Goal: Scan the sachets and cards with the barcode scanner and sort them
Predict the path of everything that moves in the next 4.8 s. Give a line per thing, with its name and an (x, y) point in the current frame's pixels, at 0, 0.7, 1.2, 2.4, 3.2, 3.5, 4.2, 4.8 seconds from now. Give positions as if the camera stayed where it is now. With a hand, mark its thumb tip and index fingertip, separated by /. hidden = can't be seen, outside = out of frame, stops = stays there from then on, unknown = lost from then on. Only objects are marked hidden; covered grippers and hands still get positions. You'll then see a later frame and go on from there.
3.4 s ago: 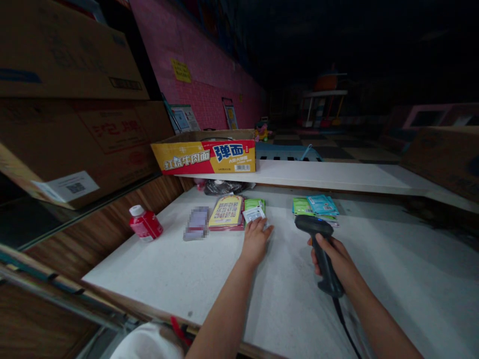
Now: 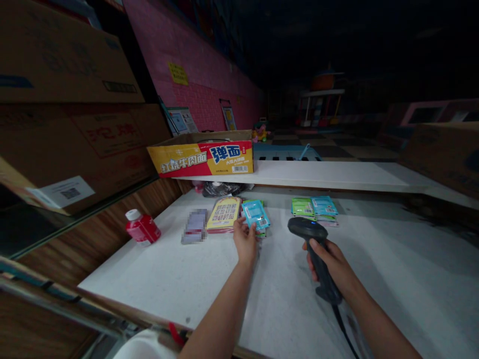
black barcode scanner: (316, 252) (316, 254) (315, 254) (315, 254) (317, 250) (334, 238) (338, 236) (323, 246)
green sachet: (302, 206) (302, 206) (302, 206) (302, 206) (302, 206) (302, 206) (300, 201) (267, 218)
left hand: (256, 222)/(248, 220) (251, 227)/(249, 221) (261, 238)/(268, 219) (259, 235)/(261, 220) (263, 235)/(266, 225) (279, 225)/(282, 219) (301, 209)/(289, 200) (267, 227)/(265, 228)
right hand: (309, 240)/(305, 248) (308, 239)/(304, 247) (308, 239)/(304, 247) (308, 239)/(304, 247) (310, 235)/(305, 244) (333, 222)/(323, 231) (340, 219)/(328, 228) (318, 229)/(311, 239)

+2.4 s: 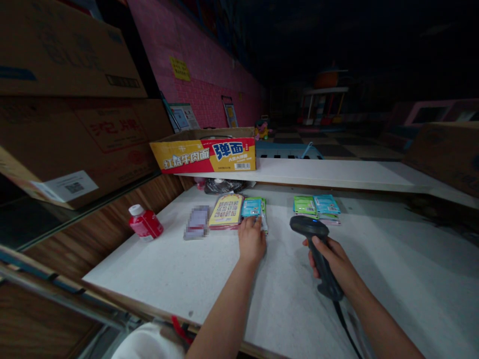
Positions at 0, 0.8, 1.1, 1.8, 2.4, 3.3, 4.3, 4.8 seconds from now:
black barcode scanner: (317, 251) (319, 247) (337, 236) (341, 234) (325, 244) (317, 251) (318, 246) (320, 243)
green sachet: (304, 204) (304, 204) (304, 204) (303, 198) (270, 215) (267, 218) (251, 203) (250, 201)
left hand: (261, 231)/(262, 217) (265, 232)/(267, 223) (281, 222)/(284, 216) (303, 207)/(291, 198) (269, 224)/(266, 225) (263, 229)/(264, 230) (251, 215)/(251, 208) (260, 215)/(265, 211)
right hand: (311, 236)/(306, 244) (312, 233)/(307, 241) (335, 220)/(326, 229) (343, 217)/(330, 226) (320, 227)/(313, 236) (310, 237)/(306, 246) (314, 230)/(308, 240) (317, 227)/(311, 237)

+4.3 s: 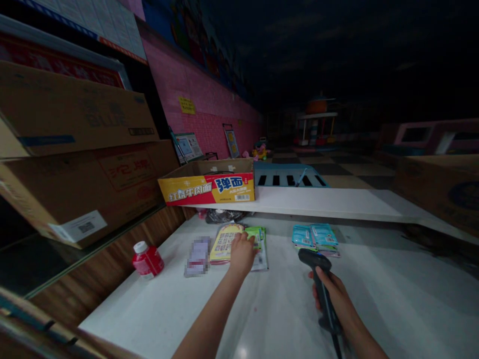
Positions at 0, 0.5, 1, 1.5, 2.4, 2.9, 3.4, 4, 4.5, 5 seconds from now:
black barcode scanner: (321, 284) (323, 281) (333, 273) (331, 275) (314, 299) (321, 283) (320, 285) (316, 285) (317, 283) (331, 273)
blue sachet: (302, 235) (302, 235) (303, 234) (293, 238) (264, 253) (270, 254) (237, 231) (236, 237) (237, 232) (237, 232)
left hand: (254, 248)/(253, 241) (263, 248)/(267, 243) (297, 235)/(290, 230) (286, 243)/(286, 245) (262, 260)/(261, 264) (266, 264)/(267, 266) (233, 237)/(234, 237) (243, 247)/(242, 243) (263, 244)/(264, 236) (300, 241)/(294, 235)
right hand: (315, 266)/(311, 276) (318, 263)/(314, 273) (331, 256)/(324, 265) (328, 259)/(321, 266) (304, 282)/(303, 293) (321, 269)/(312, 278) (322, 272)/(309, 278) (315, 272)/(306, 279) (318, 270)/(307, 276) (335, 263)/(321, 266)

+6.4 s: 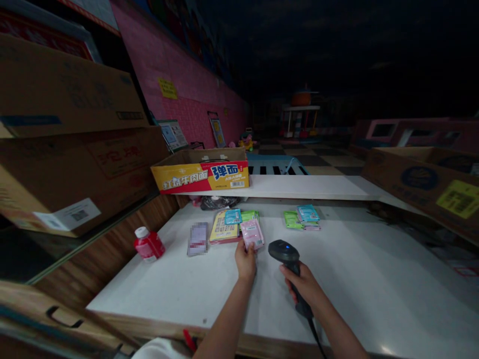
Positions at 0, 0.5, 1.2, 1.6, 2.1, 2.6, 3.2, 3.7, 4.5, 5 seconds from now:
black barcode scanner: (292, 271) (289, 269) (300, 247) (299, 247) (300, 246) (317, 242) (323, 239) (319, 241) (299, 268) (303, 262)
pink sachet: (252, 234) (252, 234) (237, 223) (231, 230) stops
blue sachet: (308, 213) (308, 213) (308, 213) (308, 213) (308, 213) (308, 213) (306, 210) (277, 218) (257, 234) (258, 234)
left hand: (253, 242)/(253, 242) (254, 243)/(252, 241) (237, 233)/(235, 231) (226, 234)/(223, 232) (248, 234)/(242, 226) (286, 225)/(289, 223) (305, 216)/(295, 210) (279, 226)/(276, 231) (255, 246)/(255, 250) (257, 246)/(255, 251)
right hand: (278, 266)/(284, 272) (277, 261)/(284, 268) (296, 240)/(292, 243) (295, 240)/(291, 243) (296, 237)/(291, 242) (310, 232)/(313, 241) (318, 229)/(319, 237) (312, 232)/(314, 240) (288, 264)/(293, 268) (292, 255)/(297, 261)

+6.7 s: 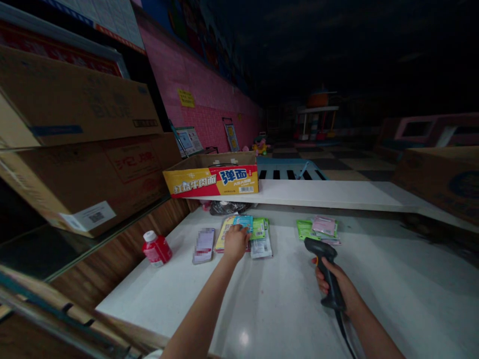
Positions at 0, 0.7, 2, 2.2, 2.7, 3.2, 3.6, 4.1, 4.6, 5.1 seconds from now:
black barcode scanner: (325, 267) (337, 265) (317, 274) (314, 284) (321, 281) (325, 275) (323, 274) (329, 271) (351, 265) (349, 264)
pink sachet: (324, 225) (324, 225) (267, 242) (267, 243) (268, 243) (263, 238) (240, 236) stops
green sachet: hidden hidden (327, 227) (327, 227) (327, 227) (327, 227) (327, 227) (327, 227) (327, 222) (313, 226)
left hand: (249, 233)/(249, 230) (304, 230)/(307, 227) (266, 250)/(267, 250) (264, 251)/(266, 251) (266, 252)/(268, 253) (255, 243)/(253, 238) (231, 238)/(229, 234) (275, 235)/(277, 229) (318, 225)/(315, 221) (313, 230)/(308, 231)
right hand: (321, 258)/(313, 262) (327, 251)/(330, 260) (305, 265)/(309, 270) (302, 277)/(309, 284) (309, 271)/(311, 276) (317, 262)/(313, 268) (318, 263)/(313, 268) (319, 258)/(319, 264) (343, 250)/(340, 258) (341, 250)/(340, 258)

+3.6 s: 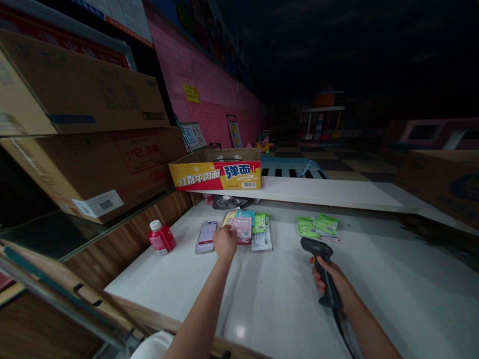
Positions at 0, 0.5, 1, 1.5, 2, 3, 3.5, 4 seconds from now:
black barcode scanner: (321, 267) (326, 264) (349, 260) (346, 259) (315, 269) (328, 258) (325, 261) (325, 262)
green sachet: (326, 224) (326, 224) (327, 218) (313, 222) (276, 236) (278, 241) (269, 228) (264, 231)
left hand: (233, 230)/(231, 227) (276, 229)/(278, 223) (318, 222)/(315, 218) (313, 226)/(308, 227) (274, 245)/(274, 246) (275, 244)/(274, 248) (271, 234)/(266, 237) (261, 237)/(259, 244)
right hand: (317, 256)/(311, 261) (318, 252)/(318, 258) (342, 245)/(338, 253) (340, 245)/(338, 253) (308, 259)/(307, 261) (321, 248)/(317, 254) (319, 251)/(316, 257) (318, 250)/(315, 257)

